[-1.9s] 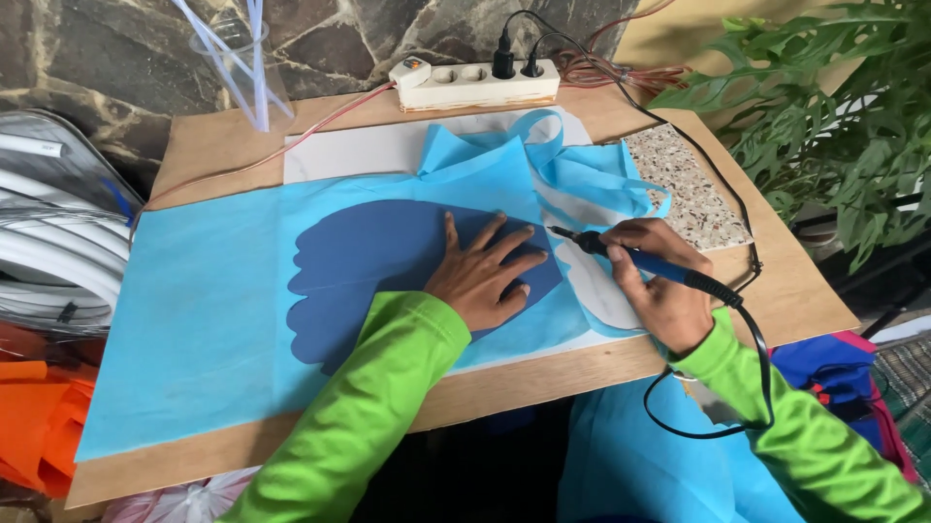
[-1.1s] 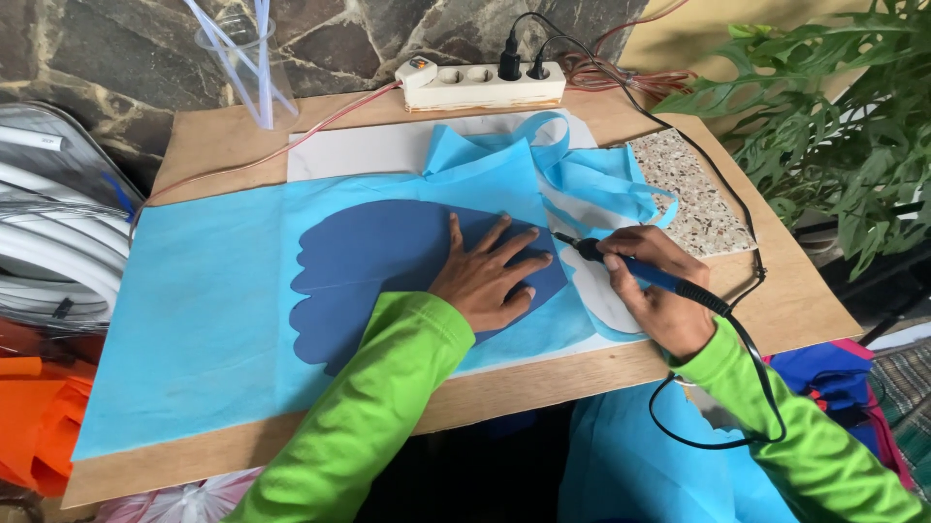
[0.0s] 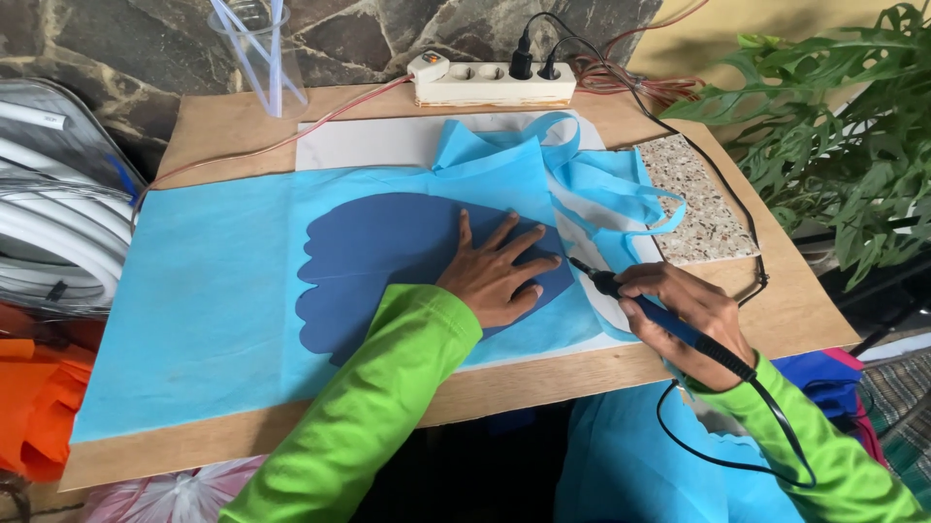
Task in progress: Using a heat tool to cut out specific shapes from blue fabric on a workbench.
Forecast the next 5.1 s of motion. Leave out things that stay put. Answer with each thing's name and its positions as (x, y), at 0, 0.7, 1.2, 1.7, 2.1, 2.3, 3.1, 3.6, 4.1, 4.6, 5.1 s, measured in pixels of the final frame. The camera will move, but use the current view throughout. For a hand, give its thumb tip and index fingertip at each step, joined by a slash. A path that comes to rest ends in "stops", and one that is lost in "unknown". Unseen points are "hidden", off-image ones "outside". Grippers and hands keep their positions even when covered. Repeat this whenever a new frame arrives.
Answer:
blue and black soldering iron: (655, 311) (665, 332) (673, 337) (647, 281) (645, 280) (643, 282) (656, 323) (659, 340) (694, 258) (614, 255) (592, 228)
right hand: (617, 298)/(619, 294) (635, 328)/(628, 316) (644, 336)/(636, 324) (612, 266)/(610, 256) (607, 263)/(609, 255) (606, 267)/(604, 258) (609, 307)/(605, 301) (627, 334)/(611, 312) (663, 287)/(649, 261) (587, 291)/(602, 280) (566, 264)/(578, 247)

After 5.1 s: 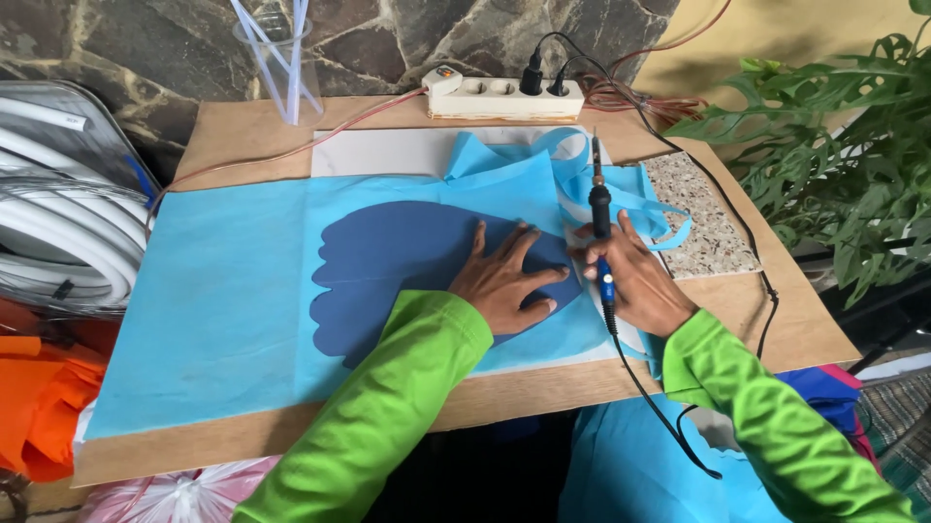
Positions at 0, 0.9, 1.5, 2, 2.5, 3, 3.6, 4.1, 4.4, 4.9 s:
blue and black soldering iron: (602, 240) (669, 164) (582, 182) (577, 184) (576, 186) (584, 189) (598, 192) (613, 197) (620, 201) (633, 206)
light blue fabric offcut strips: (608, 192) (582, 162) stops
left hand: (550, 303)/(559, 278) (555, 307)/(548, 249) (541, 289)/(520, 239) (541, 284)/(521, 239) (541, 283)/(523, 240) (541, 283)/(532, 245) stops
right hand: (575, 274)/(588, 258) (690, 178)/(656, 148) (559, 182)/(557, 178) (558, 183)/(555, 182) (555, 186)/(553, 183) (560, 188)/(558, 184) (570, 190)/(570, 193) (591, 193)/(592, 206) (601, 195)/(601, 203) (613, 198)/(612, 211)

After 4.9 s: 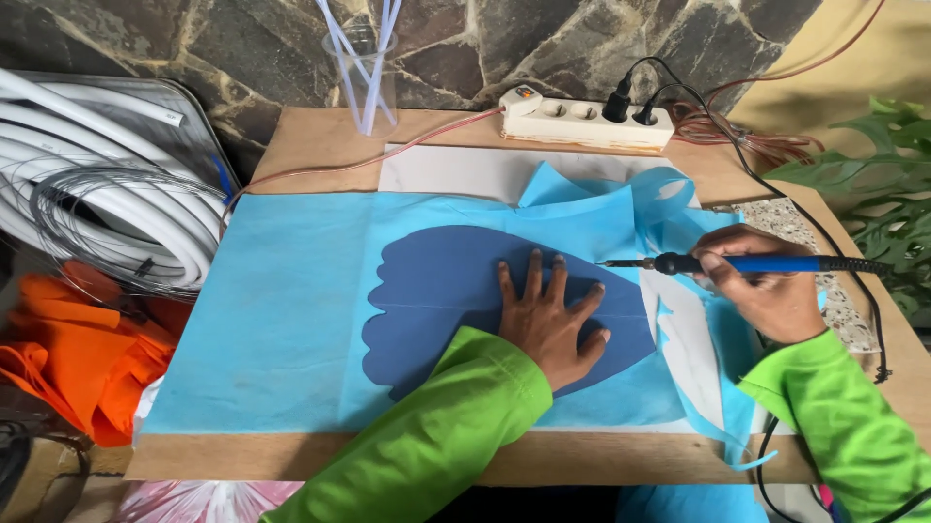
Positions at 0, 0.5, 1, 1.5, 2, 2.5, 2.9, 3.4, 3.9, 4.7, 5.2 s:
blue and black soldering iron: (727, 264) (745, 275) (759, 281) (771, 285) (784, 290) (670, 259) (646, 240) (591, 223) (611, 212) (612, 220) (623, 224)
left hand: (604, 334)/(601, 288) (606, 333)/(601, 288) (606, 334)/(602, 289) (605, 334)/(601, 289) (604, 335)/(599, 290) (602, 340)/(597, 294) (600, 337)/(596, 293) (597, 341)/(567, 280) (583, 323)/(555, 274) (580, 326)/(547, 272) (580, 323)/(548, 271)
right hand: (704, 253)/(701, 266) (723, 265)/(721, 273) (737, 274)/(733, 279) (746, 281)/(744, 283) (755, 284)/(755, 289) (655, 281)/(656, 276) (629, 264)/(633, 255) (578, 252)/(579, 240) (608, 243)/(592, 218) (600, 213)/(585, 216) (604, 219)/(594, 224)

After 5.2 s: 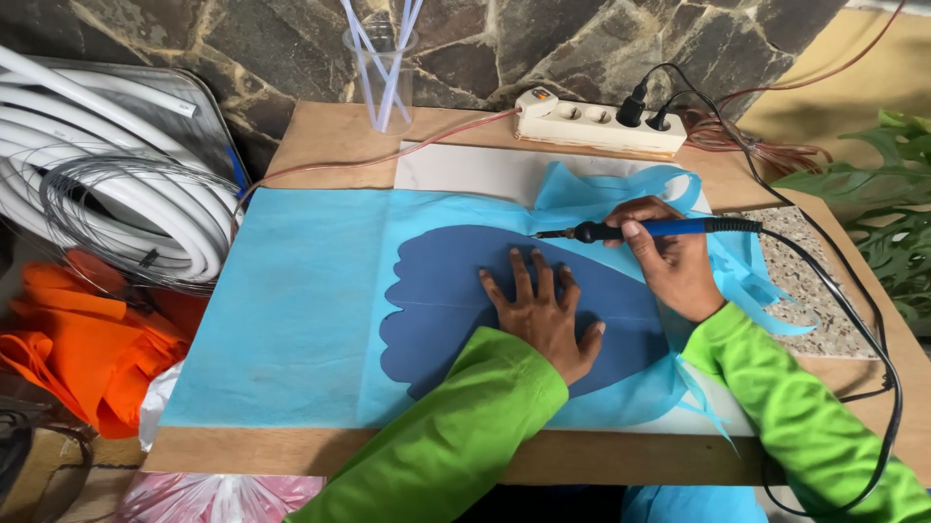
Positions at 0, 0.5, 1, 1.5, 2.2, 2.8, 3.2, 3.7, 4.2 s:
blue and black soldering iron: (643, 228) (661, 242) (683, 247) (709, 255) (728, 240) (587, 211) (574, 208) (548, 207) (579, 188)
light blue fabric offcut strips: (720, 250) (720, 250) (720, 250) (720, 250) (720, 250) (691, 235) (680, 241) (673, 238) (673, 238)
left hand: (596, 324)/(564, 272) (598, 327)/(565, 271) (599, 325)/(564, 271) (599, 326)/(565, 271) (600, 324)/(562, 268) (595, 328)/(563, 272) (585, 320)/(561, 271) (577, 318)/(532, 265) (562, 322)/(534, 262)
right hand: (625, 222)/(614, 226) (640, 233)/(630, 239) (659, 238)/(647, 246) (684, 246)/(676, 258) (734, 257)/(707, 256) (585, 232)/(576, 228) (559, 241)/(559, 238) (542, 231)/(527, 203) (561, 184)/(550, 180)

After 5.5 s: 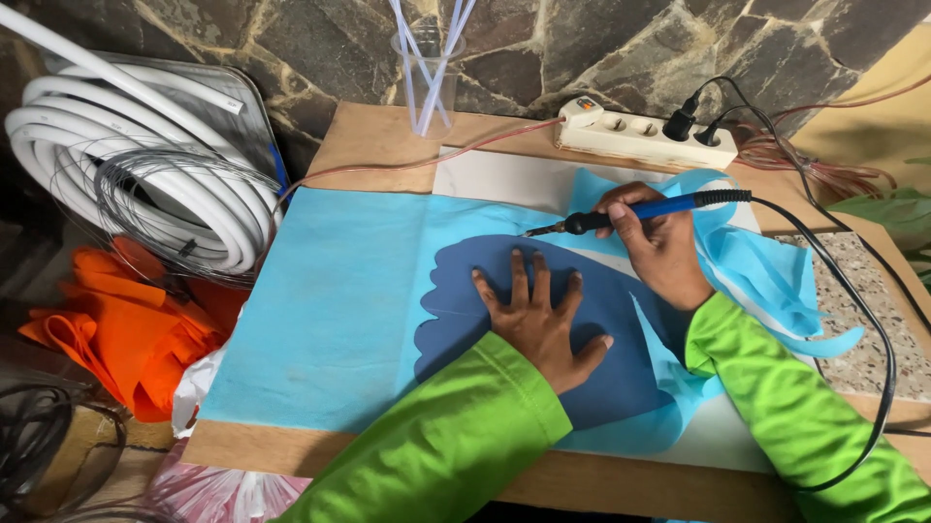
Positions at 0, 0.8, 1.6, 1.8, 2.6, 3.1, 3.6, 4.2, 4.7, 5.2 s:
blue and black soldering iron: (633, 212) (654, 215) (667, 226) (674, 228) (685, 215) (555, 207) (508, 213) (560, 172) (564, 181) (565, 183)
light blue fabric offcut strips: (736, 261) (736, 261) (736, 261) (736, 261) (736, 261) (712, 248) stops
left hand: (603, 342)/(577, 278) (605, 340)/(578, 278) (604, 341)/(577, 276) (605, 340)/(578, 277) (603, 346)/(575, 281) (600, 347)/(574, 282) (575, 334)/(552, 278) (564, 329)/(514, 266) stops
right hand: (612, 205)/(604, 210) (631, 204)/(625, 216) (644, 217)/(635, 227) (650, 220)/(642, 229) (673, 230)/(658, 212) (548, 230)/(546, 221) (493, 248)/(497, 234) (564, 170)/(539, 159) (561, 167)/(540, 185) (562, 169)/(542, 184)

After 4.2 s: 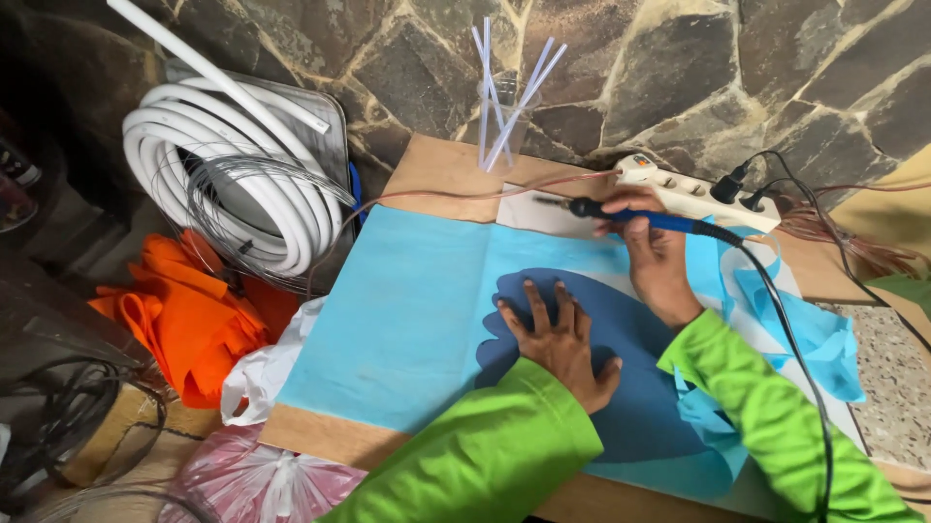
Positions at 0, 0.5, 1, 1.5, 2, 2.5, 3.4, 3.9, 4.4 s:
blue and black soldering iron: (633, 218) (631, 226) (630, 228) (631, 229) (644, 231) (658, 234) (667, 245) (648, 249) (628, 235)
right hand: (639, 217)/(613, 205) (630, 214)/(608, 228) (629, 216)/(607, 227) (626, 217)/(606, 228) (636, 220)/(617, 234) (652, 223)/(633, 235) (653, 236)/(641, 246) (628, 241)/(617, 249) (618, 223)/(602, 237)

